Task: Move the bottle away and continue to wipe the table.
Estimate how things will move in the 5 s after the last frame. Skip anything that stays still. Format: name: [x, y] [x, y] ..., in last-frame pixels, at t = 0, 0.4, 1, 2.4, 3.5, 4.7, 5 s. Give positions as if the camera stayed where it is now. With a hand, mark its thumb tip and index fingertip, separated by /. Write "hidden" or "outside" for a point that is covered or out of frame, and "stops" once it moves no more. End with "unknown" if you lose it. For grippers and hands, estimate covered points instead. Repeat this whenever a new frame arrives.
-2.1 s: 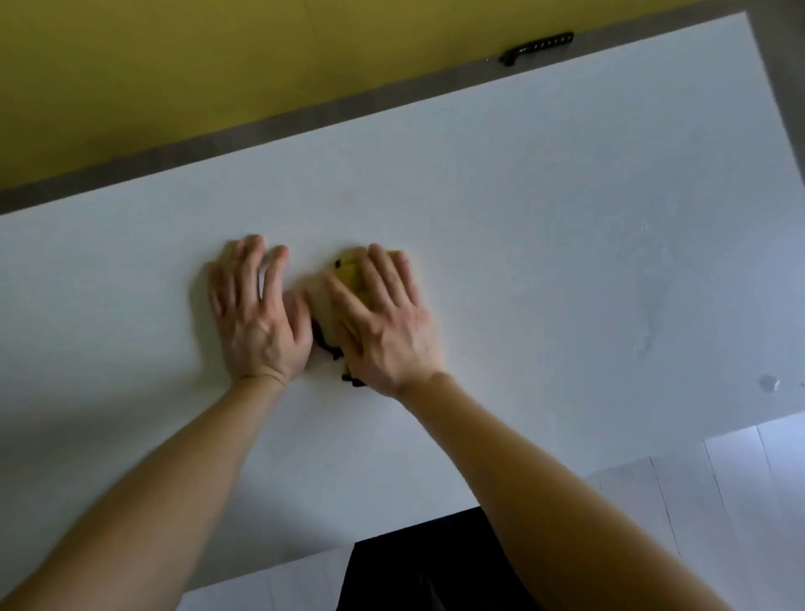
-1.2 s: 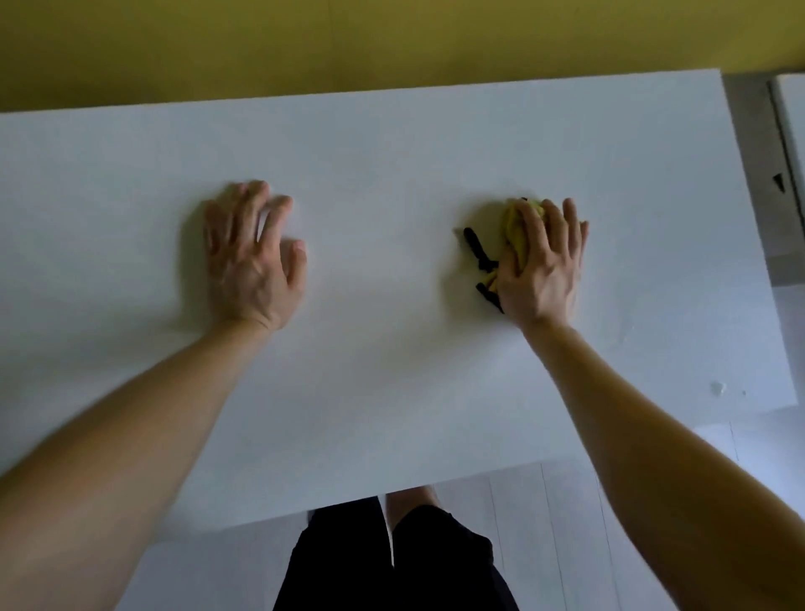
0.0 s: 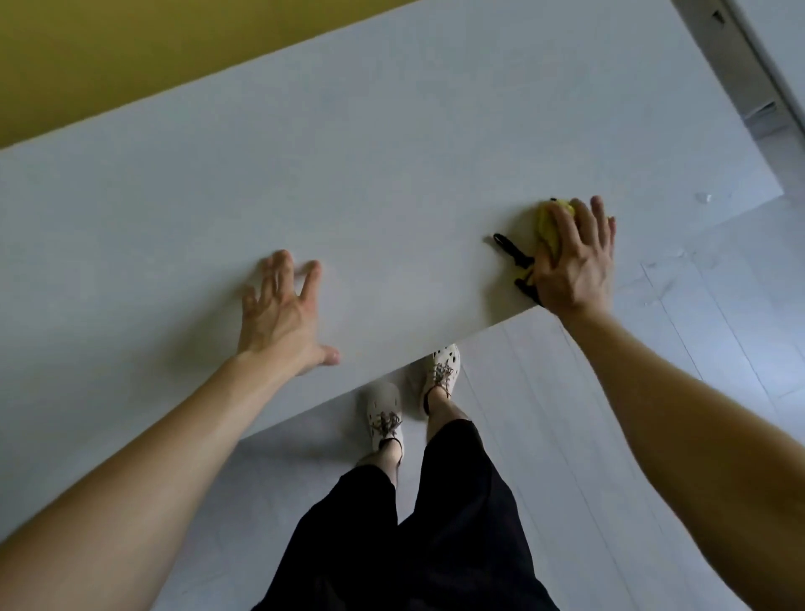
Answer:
yellow cleaning cloth with black trim: [553, 246] [372, 332] [593, 260] [529, 223] [547, 196] [608, 100] [571, 100]
left hand: [346, 355]/[310, 253] [336, 356]/[309, 258] [513, 280]/[483, 263] [468, 280]/[467, 234] [494, 274]/[450, 151] [479, 186]/[425, 73] [482, 184]/[424, 77]
right hand: [545, 251]/[556, 207] [362, 345]/[351, 300] [614, 264]/[613, 238] [557, 267]/[542, 257] [520, 228]/[539, 161] [583, 110]/[594, 51] [543, 116]/[551, 60]

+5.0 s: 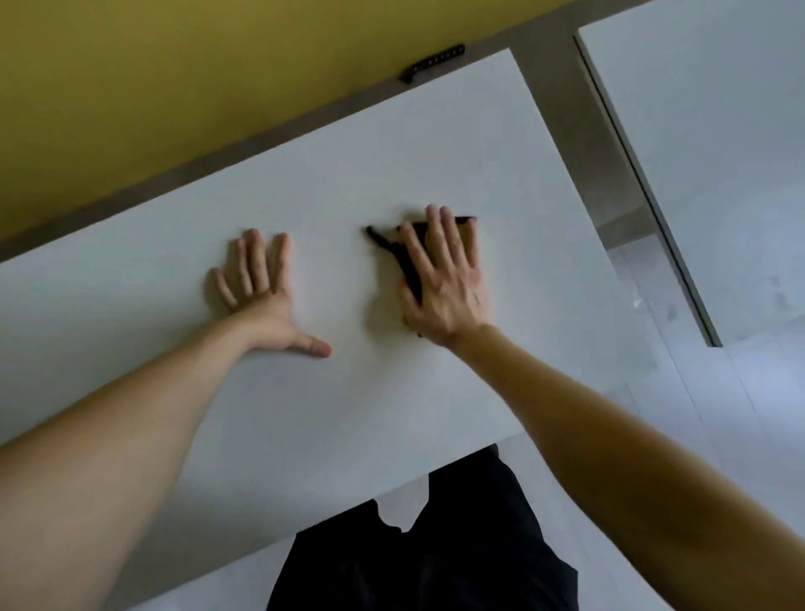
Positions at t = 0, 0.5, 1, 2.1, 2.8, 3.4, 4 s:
yellow cleaning cloth with black trim: [435, 265] [456, 141] [430, 196] [299, 173] [354, 155] [528, 181] [529, 202]
left hand: [337, 358]/[280, 236] [338, 356]/[278, 237] [304, 326]/[233, 213] [305, 318]/[221, 216] [313, 320]/[226, 207] [435, 263]/[423, 130] [434, 263]/[426, 129]
right hand: [405, 282]/[414, 221] [435, 154]/[434, 89] [412, 216]/[403, 151] [278, 188]/[269, 135] [335, 172]/[328, 120] [506, 190]/[520, 124] [508, 217]/[514, 152]

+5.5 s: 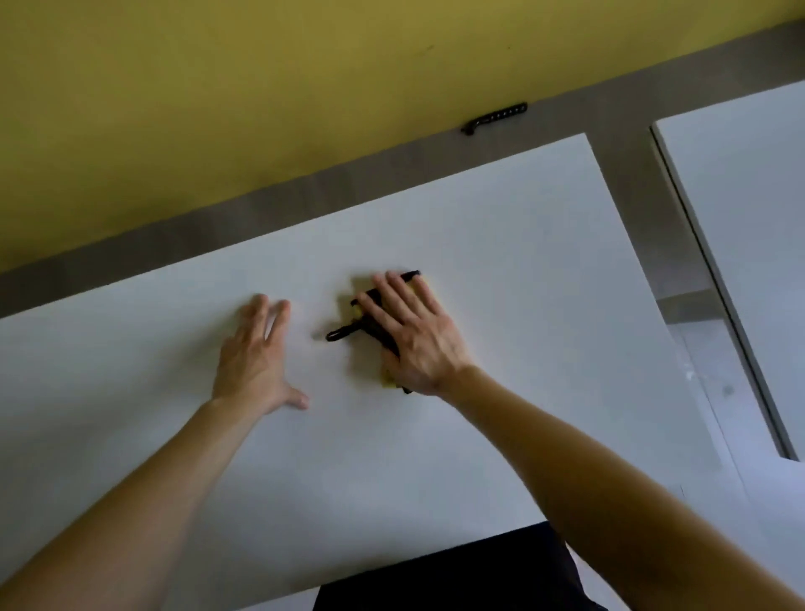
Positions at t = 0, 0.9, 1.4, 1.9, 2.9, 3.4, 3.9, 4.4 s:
yellow cleaning cloth with black trim: [396, 325] [444, 264] [538, 214] [460, 222] [609, 268] [581, 206] [558, 161] [614, 290]
left hand: [320, 406]/[279, 296] [321, 400]/[280, 291] [320, 403]/[281, 293] [379, 353]/[359, 257] [526, 332]/[547, 223] stops
right hand: [385, 344]/[369, 289] [417, 275]/[427, 222] [511, 223]/[525, 171] [439, 233]/[443, 181] [597, 267]/[630, 238] [580, 194]/[596, 169] [556, 150]/[580, 135] [605, 277]/[636, 266]

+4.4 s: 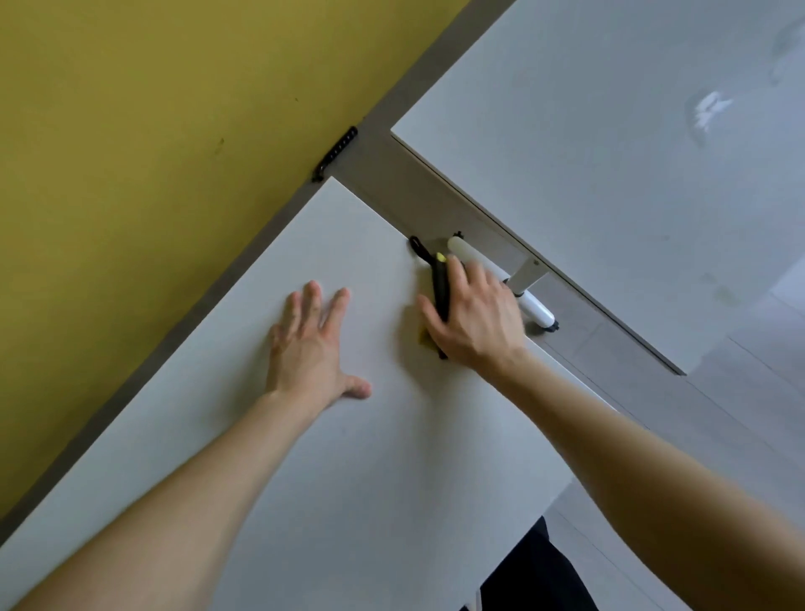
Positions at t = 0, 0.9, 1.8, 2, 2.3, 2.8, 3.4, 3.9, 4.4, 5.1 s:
yellow cleaning cloth with black trim: [443, 300] [431, 287] [555, 403] [544, 436] [525, 371] [591, 420] [529, 492] [524, 500] [519, 501] [476, 574]
left hand: [378, 386]/[340, 277] [374, 386]/[342, 305] [428, 525]/[407, 390] [426, 525]/[405, 391] [428, 524]/[406, 388] [440, 506]/[420, 398] [465, 489]/[487, 441] [446, 515]/[466, 468] [447, 512]/[468, 469] [443, 510]/[467, 467]
right hand: [423, 296]/[452, 264] [415, 288]/[442, 261] [528, 417]/[548, 358] [502, 458]/[540, 403] [500, 380]/[531, 333] [581, 422]/[614, 390] [506, 491]/[570, 461] [499, 491]/[583, 482] [503, 499]/[572, 482] [428, 574]/[517, 540]

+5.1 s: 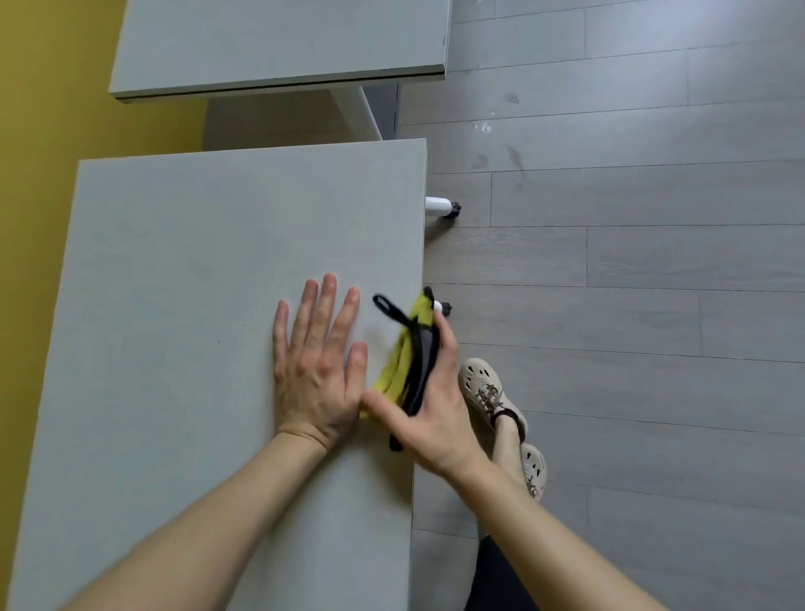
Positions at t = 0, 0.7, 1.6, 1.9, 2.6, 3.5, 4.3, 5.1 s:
yellow cleaning cloth with black trim: [411, 363] [406, 333] [408, 285] [400, 528] outside [402, 448] [395, 517] outside
left hand: [354, 339]/[346, 287] [350, 337]/[344, 287] [351, 334]/[345, 284] [346, 332]/[341, 293] [331, 553]/[323, 501] [331, 555]/[324, 501] [330, 551]/[319, 498] outside
right hand: [363, 392]/[431, 311] [391, 364]/[407, 278] [397, 298]/[427, 232] [380, 540]/[414, 467] outside/[398, 558] [390, 476]/[408, 393] [384, 543]/[408, 458] outside

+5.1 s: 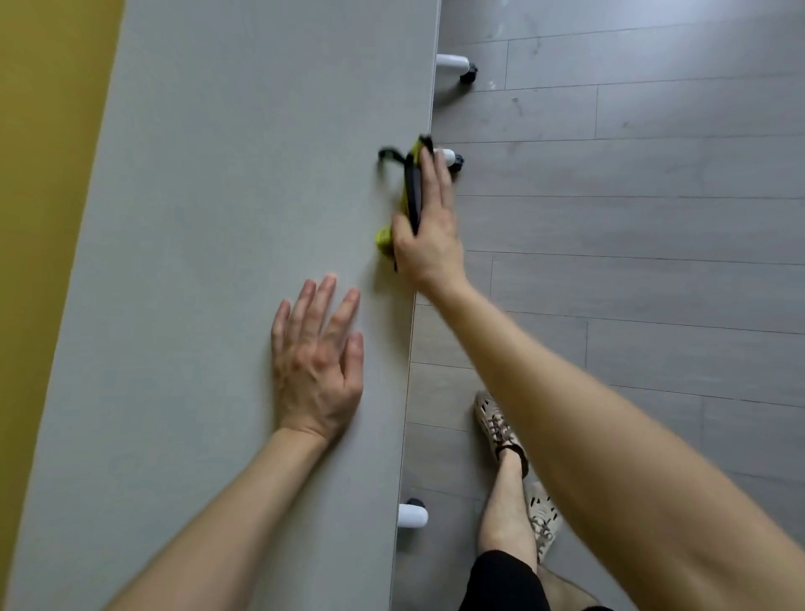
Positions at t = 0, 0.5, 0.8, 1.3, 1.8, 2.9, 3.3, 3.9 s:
yellow cleaning cloth with black trim: [411, 199] [414, 197] [396, 388] [408, 271] [408, 326] [385, 606] [402, 407] [395, 417]
left hand: [351, 331]/[348, 288] [349, 326]/[347, 284] [350, 325]/[348, 284] [351, 323]/[347, 282] [350, 326]/[347, 283] [317, 528]/[310, 485] [314, 599]/[303, 541] [315, 598]/[304, 543]
right hand: [400, 217]/[426, 148] [403, 209]/[426, 140] [385, 397]/[410, 331] [397, 284]/[423, 216] [392, 336]/[418, 271] outside/[392, 538] [390, 428]/[419, 358] [381, 443]/[410, 368]

